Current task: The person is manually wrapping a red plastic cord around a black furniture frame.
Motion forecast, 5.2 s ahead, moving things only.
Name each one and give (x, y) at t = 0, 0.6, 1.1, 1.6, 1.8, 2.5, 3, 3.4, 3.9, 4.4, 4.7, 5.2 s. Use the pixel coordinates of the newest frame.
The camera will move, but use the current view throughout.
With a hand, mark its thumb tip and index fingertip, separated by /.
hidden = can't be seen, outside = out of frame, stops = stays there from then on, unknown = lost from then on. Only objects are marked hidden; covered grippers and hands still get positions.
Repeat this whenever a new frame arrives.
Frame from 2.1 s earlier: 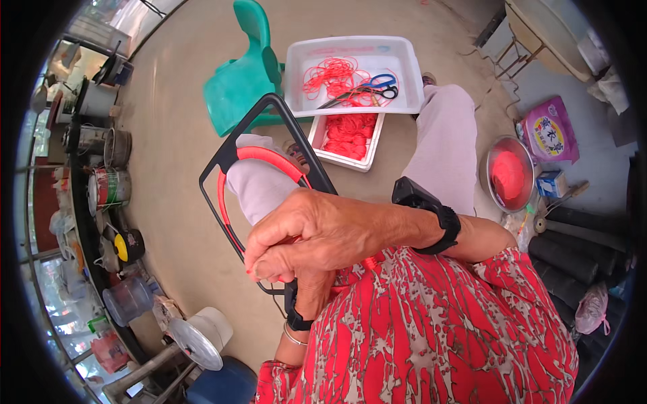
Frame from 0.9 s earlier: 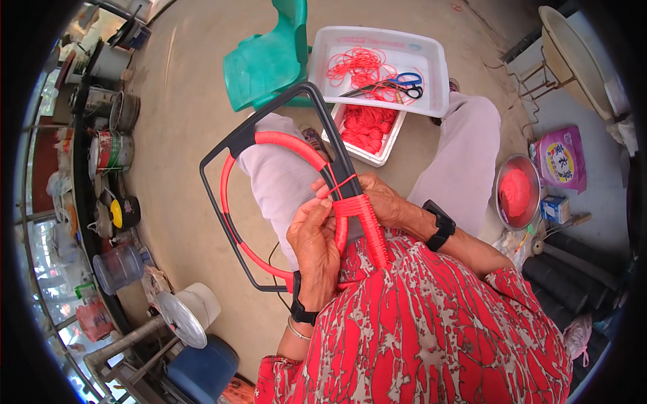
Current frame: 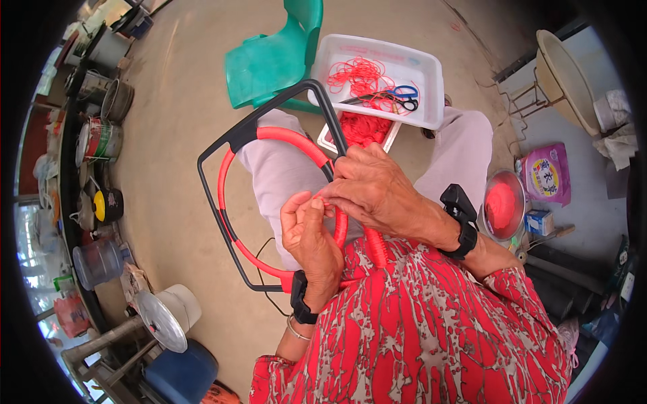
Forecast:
black metal frame with red-wrapped ring: (284, 192) (282, 191) (287, 185) (290, 183) (293, 183) (295, 182) (294, 180) stops
red plastic cord strand: (323, 199) (334, 205) (343, 193) (368, 189) (367, 185) (364, 186) (372, 189) (356, 194) (354, 194) (357, 194) (376, 186) (377, 190)
left hand: (317, 202)/(304, 193) (308, 197)/(309, 186) (326, 194)/(343, 186) (332, 192)/(344, 181) (336, 192)/(347, 184) (321, 188)/(337, 189) (323, 188)/(334, 195) (328, 187)/(344, 193) (326, 185)/(345, 188) (326, 185)/(348, 189) (328, 185)/(349, 191) (323, 186)/(338, 194)
right hand: (338, 204)/(334, 194) (341, 199)/(343, 193) (356, 202)/(358, 197) (404, 175)/(399, 173) (405, 167)/(399, 169) (398, 161)/(391, 162) (395, 159)/(387, 160) (338, 173)/(329, 177) (326, 181)/(316, 190) (328, 179)/(320, 191) (368, 149)/(357, 157) (411, 156)/(402, 165)

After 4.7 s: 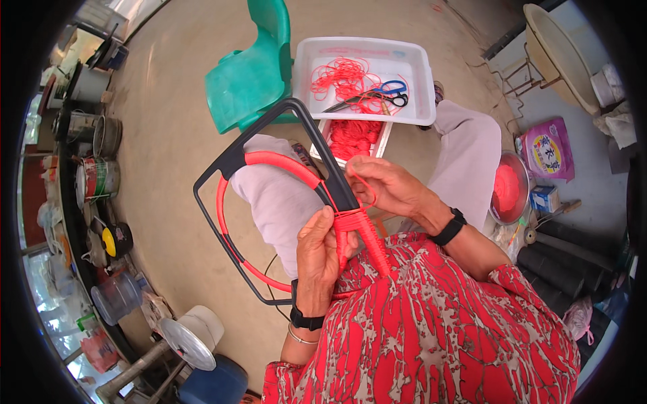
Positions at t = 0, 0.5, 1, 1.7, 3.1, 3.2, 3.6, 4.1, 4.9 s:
red plastic cord strand: (370, 200) (370, 208) (379, 210) (372, 197) (339, 208) (340, 204) (340, 204) (339, 207) (338, 216)
left hand: (322, 206)/(344, 209) (318, 208)/(334, 213) (330, 222)/(328, 219) (325, 222)/(331, 222) (312, 219)/(316, 212) (314, 216)/(318, 210) (325, 214)/(331, 204) (321, 214)/(336, 205) (321, 216)/(350, 204)
right hand: (357, 164)/(347, 174) (400, 169)/(392, 179) (408, 175)/(403, 181) (380, 144)/(374, 155) (362, 209)/(355, 198) (365, 201)/(361, 191) (354, 200)/(345, 200) (354, 205)/(341, 210) (351, 214)/(333, 219)

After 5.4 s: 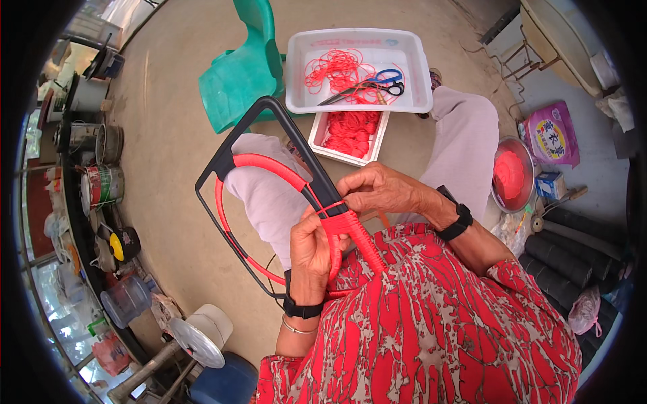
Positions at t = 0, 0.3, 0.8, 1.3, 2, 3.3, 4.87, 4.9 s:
black metal frame with red-wrapped ring: (277, 202) (279, 202) (280, 203) (279, 205) (247, 215) (279, 205) stops
red plastic cord strand: (333, 206) (334, 167) (359, 187) (353, 198) (346, 223) (350, 210) (355, 202) (356, 202)
left hand: (318, 213)/(332, 203) (312, 205)/(326, 194) (330, 210)/(334, 197) (333, 210)/(337, 202) (335, 241)/(330, 224) (322, 207)/(335, 206) (326, 204)/(339, 209) (326, 205)/(339, 210)
right hand: (344, 206)/(336, 209) (355, 185)/(347, 191) (374, 158)/(362, 162) (367, 164)/(352, 169) (362, 240)/(362, 230) (359, 204)/(364, 208) (366, 185)/(369, 193) (369, 181)/(373, 189)

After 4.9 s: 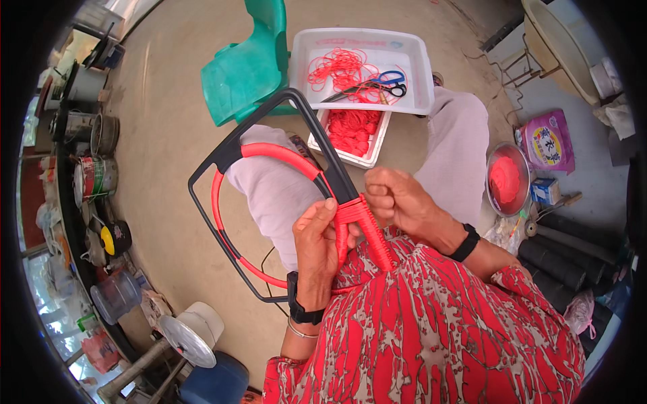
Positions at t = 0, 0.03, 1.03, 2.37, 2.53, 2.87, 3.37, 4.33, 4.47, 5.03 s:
black metal frame with red-wrapped ring: (281, 199) (282, 200) (279, 199) (281, 197) (281, 197) (280, 195) (284, 193) (292, 193) (290, 194) (265, 210)
left hand: (328, 200)/(340, 206) (327, 202)/(340, 207) (319, 212)/(331, 200) (326, 205)/(331, 205) (323, 203)/(332, 204) (321, 195)/(334, 191) (325, 197)/(337, 198) (323, 204)/(332, 208) (321, 205)/(330, 209) (306, 221)/(313, 229)
right hand: (369, 183)/(372, 190) (372, 178)/(375, 186) (359, 190)/(360, 198) (358, 188)/(359, 196) (358, 187)/(358, 192) (361, 181)/(366, 189) (369, 180)/(367, 185) (371, 187)/(366, 195) (375, 181)/(368, 193) (404, 127)/(399, 141)

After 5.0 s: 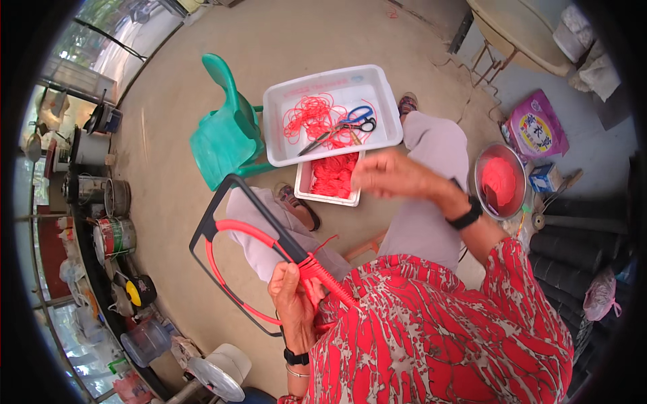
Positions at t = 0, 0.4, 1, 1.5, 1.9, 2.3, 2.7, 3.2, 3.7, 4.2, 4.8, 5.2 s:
black metal frame with red-wrapped ring: (258, 261) (253, 276) (240, 293) (241, 317) (237, 318) (235, 308) (238, 283) (248, 274) (257, 269) (265, 264) (267, 257) (271, 253)
red plastic cord strand: (323, 245) (302, 248) (273, 273) (275, 297) (277, 298) (278, 288) (294, 264) (285, 248) (282, 245) (304, 238) (313, 230) (316, 227)
bundle of red cord: hidden hidden hidden hidden hidden hidden hidden (330, 184) (335, 198) (377, 182) (400, 186) (413, 193)
left hand: (291, 265)/(299, 270) (271, 271)/(280, 278) (246, 301)/(254, 308) (250, 327)/(253, 324) (255, 329)/(255, 324) (243, 316)/(252, 317) (264, 288)/(275, 294) (263, 267)/(273, 268) (264, 264)/(274, 262) (290, 241)/(300, 242) (301, 230)/(310, 235) (304, 226)/(313, 231)
right hand: (356, 174)/(358, 185) (349, 73)/(349, 77) (341, 183)/(344, 187) (360, 196)/(360, 196) (359, 204)/(359, 197) (362, 197)/(362, 198) (348, 193)/(354, 187) (338, 183)/(344, 181) (363, 191)/(353, 181) (397, 141)/(379, 141) (403, 144)/(386, 151) (409, 157)/(390, 144)

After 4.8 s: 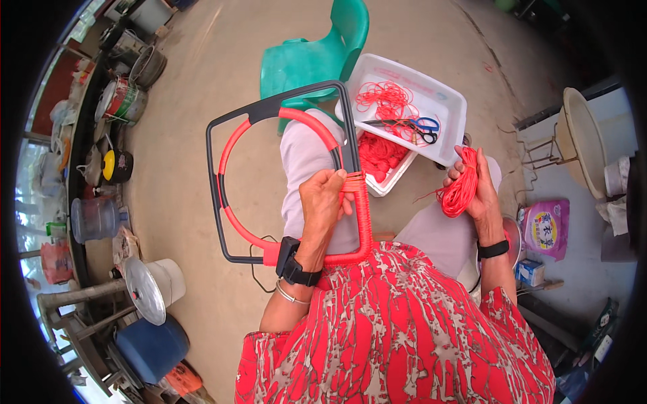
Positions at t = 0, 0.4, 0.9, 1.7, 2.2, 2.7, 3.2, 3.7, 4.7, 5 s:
black metal frame with red-wrapped ring: (286, 180) (292, 179) (290, 178) (267, 184) (256, 196) (254, 197) (254, 193) (247, 201) (272, 175) (276, 178)
red plastic cord strand: (354, 179) (359, 178) (364, 178) (316, 180) (306, 196) (295, 199) (303, 202) (307, 217) (335, 184) (346, 179)
bundle of red cord: (461, 185) (481, 192) (496, 211) (437, 140) (393, 144) (391, 156) (386, 154) (386, 154) hidden hidden
bundle of red cord: hidden hidden hidden hidden hidden hidden hidden hidden (412, 137) (440, 136)
left hand: (342, 170)/(348, 182) (347, 169)/(353, 181) (354, 170)/(358, 180) (282, 188)/(291, 196) (265, 206)/(275, 216) (256, 209)/(265, 220) (260, 210)/(268, 217) (261, 219)/(268, 229) (310, 181)/(320, 192) (325, 173)/(335, 182)
right hand: (478, 151)/(458, 148) (489, 159)/(472, 141) (497, 186)/(488, 166) (423, 133)/(422, 122) (383, 147)/(390, 136) (379, 163)/(389, 157) (384, 184)/(382, 182) (385, 190)/(386, 190) (435, 139)/(427, 133) (476, 146)/(458, 127)

